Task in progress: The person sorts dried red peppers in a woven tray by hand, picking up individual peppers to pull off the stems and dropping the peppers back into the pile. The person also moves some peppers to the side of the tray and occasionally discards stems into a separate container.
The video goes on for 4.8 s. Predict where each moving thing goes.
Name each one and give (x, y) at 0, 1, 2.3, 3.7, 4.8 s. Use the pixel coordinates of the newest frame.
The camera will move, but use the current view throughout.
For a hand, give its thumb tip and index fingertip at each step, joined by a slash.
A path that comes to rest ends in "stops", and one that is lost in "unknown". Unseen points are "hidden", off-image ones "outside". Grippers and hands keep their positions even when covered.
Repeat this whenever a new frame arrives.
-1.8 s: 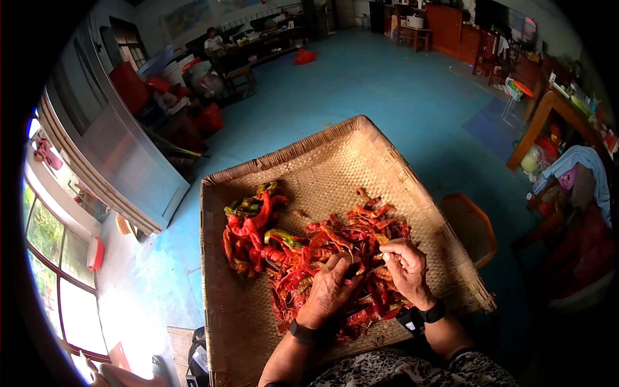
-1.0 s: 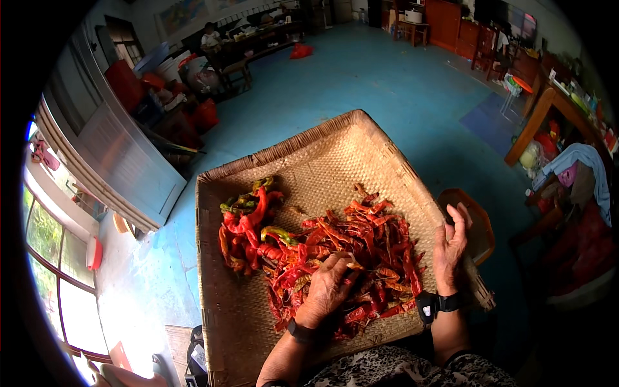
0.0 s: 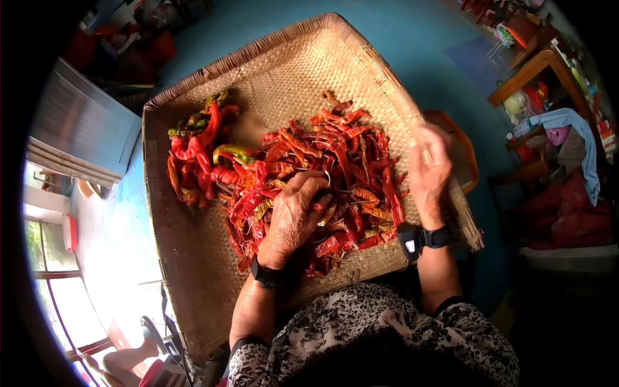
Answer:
left hand: (326, 198)/(326, 184) (320, 201)/(321, 191) (305, 195)/(300, 187) (308, 203)/(308, 190) (334, 206)/(333, 191)
right hand: (406, 143)/(413, 130) (454, 141)/(451, 134) (407, 138)/(406, 129) (460, 129)/(439, 119) (319, 207)/(322, 198)

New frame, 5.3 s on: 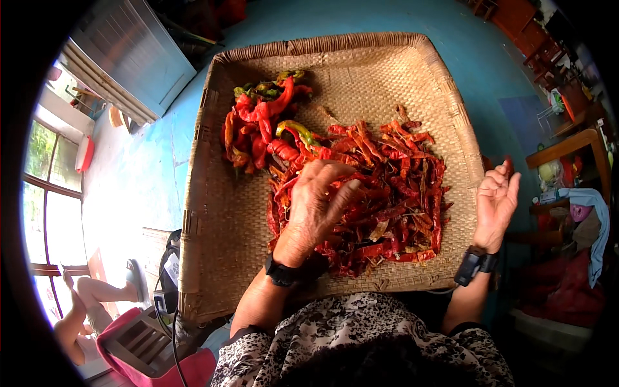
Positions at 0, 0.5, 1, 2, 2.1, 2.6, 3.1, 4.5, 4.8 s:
thin red dried pepper: hidden hidden hidden (391, 190) (401, 189) (460, 171) (485, 182) hidden hidden
left hand: (356, 182)/(353, 171) (376, 210)/(370, 194) (306, 186)/(299, 172) (381, 222)/(385, 189) (376, 219)/(381, 185) (354, 204)/(358, 195) (347, 161)/(357, 149) (351, 199)/(353, 193) (375, 205)/(376, 194)
right hand: (515, 169)/(503, 164) (364, 219)/(362, 205) (498, 175)/(485, 162) (382, 192)/(381, 189) (395, 191)/(390, 195) (458, 176)/(448, 182) (464, 175)/(452, 168) (450, 190)/(453, 198) (508, 180)/(532, 167)

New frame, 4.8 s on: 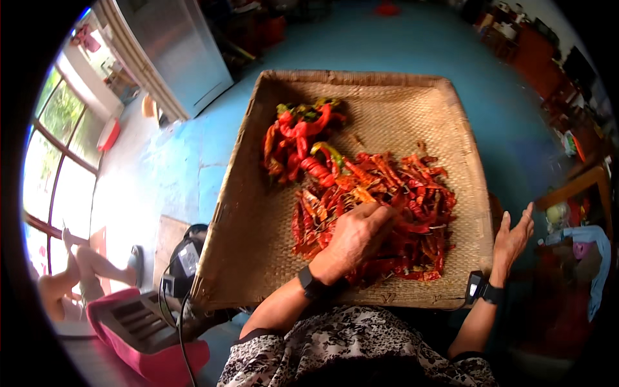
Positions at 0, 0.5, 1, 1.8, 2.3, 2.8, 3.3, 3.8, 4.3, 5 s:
orange dried pepper: hidden hidden hidden (414, 186) (452, 192) hidden hidden hidden hidden hidden
short red pepper: hidden hidden hidden hidden hidden (366, 210) (360, 219) (393, 230) (499, 204) hidden
red dried pepper: hidden (399, 241) (504, 204) hidden hidden hidden hidden hidden hidden hidden
left hand: (391, 221)/(393, 213) (388, 231)/(393, 220) (351, 195)/(362, 184) (377, 227)/(380, 204) (376, 221)/(378, 210) (360, 216)/(360, 206) (357, 224)/(359, 214) (383, 236)/(386, 206) (373, 286)/(397, 275) (376, 201)/(390, 189)
right hand: (510, 212)/(532, 200) (405, 247)/(405, 237) (511, 211)/(504, 203) (415, 208)/(413, 204) (458, 211)/(451, 200) (387, 232)/(398, 218) (478, 208)/(473, 199) (393, 233)/(393, 224) (500, 213)/(484, 204) (422, 207)/(424, 197)

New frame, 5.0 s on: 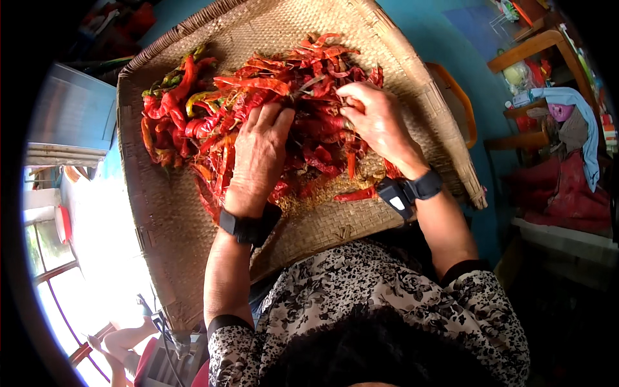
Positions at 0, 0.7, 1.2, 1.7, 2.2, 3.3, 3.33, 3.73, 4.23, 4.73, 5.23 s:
orange-red dried pepper: hidden hidden hidden hidden hidden hidden hidden hidden hidden (316, 180) (347, 148)
red dried pepper: hidden hidden (332, 127) (391, 86) hidden hidden hidden hidden hidden hidden hidden
left hand: (280, 127)/(290, 105) (385, 190)/(397, 175) (297, 184)/(299, 174) (303, 167)/(301, 161) (307, 143)/(309, 127) (326, 152)/(325, 145) (319, 148)/(317, 141) (278, 105)/(283, 95) (310, 159)/(312, 145) (266, 131)/(266, 124) (268, 147)/(265, 137)
right hand: (342, 107)/(339, 94) (461, 73)/(466, 63) (337, 139)/(339, 123) (408, 102)/(401, 97) (344, 146)/(348, 128) (330, 138)/(331, 138) (335, 135)/(335, 136) (455, 74)/(433, 68) (323, 157)/(325, 149) (311, 190)/(326, 171) (351, 152)/(358, 154)

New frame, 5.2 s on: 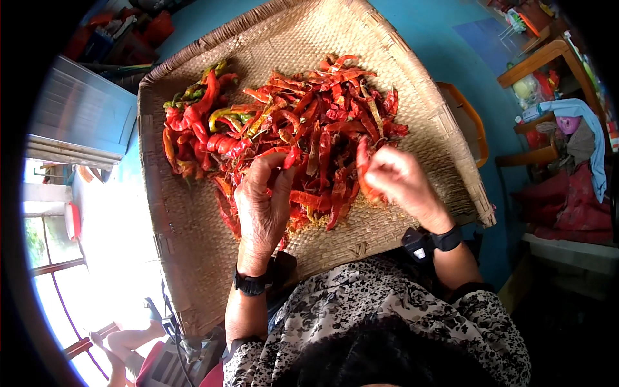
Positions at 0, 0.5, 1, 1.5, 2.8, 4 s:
small red pepper with dark stem: (292, 157) (299, 168) (305, 171) stops
flat red dried pepper: (344, 127) (347, 127) (391, 121) hidden hidden hidden
left hand: (291, 167)/(288, 157) (307, 176)/(301, 171) (313, 181)/(314, 178) stops
right hand: (369, 174)/(374, 176) (368, 133)/(367, 115) (376, 126)/(376, 124) (433, 101)/(418, 97) (370, 118)/(380, 116) (390, 113)/(385, 103)

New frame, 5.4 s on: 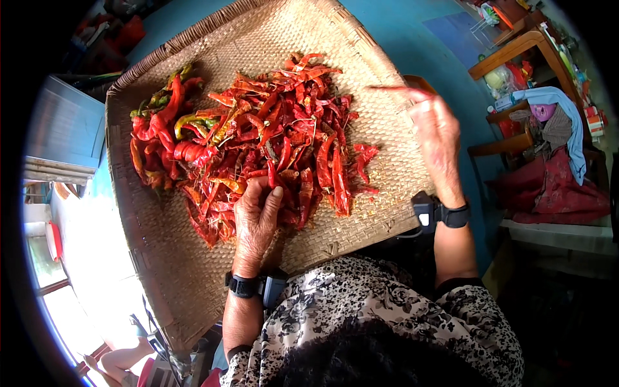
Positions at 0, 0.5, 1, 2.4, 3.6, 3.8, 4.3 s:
curved red dried pepper: (324, 160) (324, 160) (324, 160) (324, 160) (409, 110) (434, 100) hidden
long red dried pepper: (339, 179) (339, 179) (359, 165) hidden hidden hidden hidden
right hand: (423, 98)/(409, 96) (349, 150)/(366, 148) (360, 149)/(364, 160) (422, 116)/(421, 106) (420, 107)/(407, 110) (409, 97)/(390, 95) (319, 142)/(329, 135)

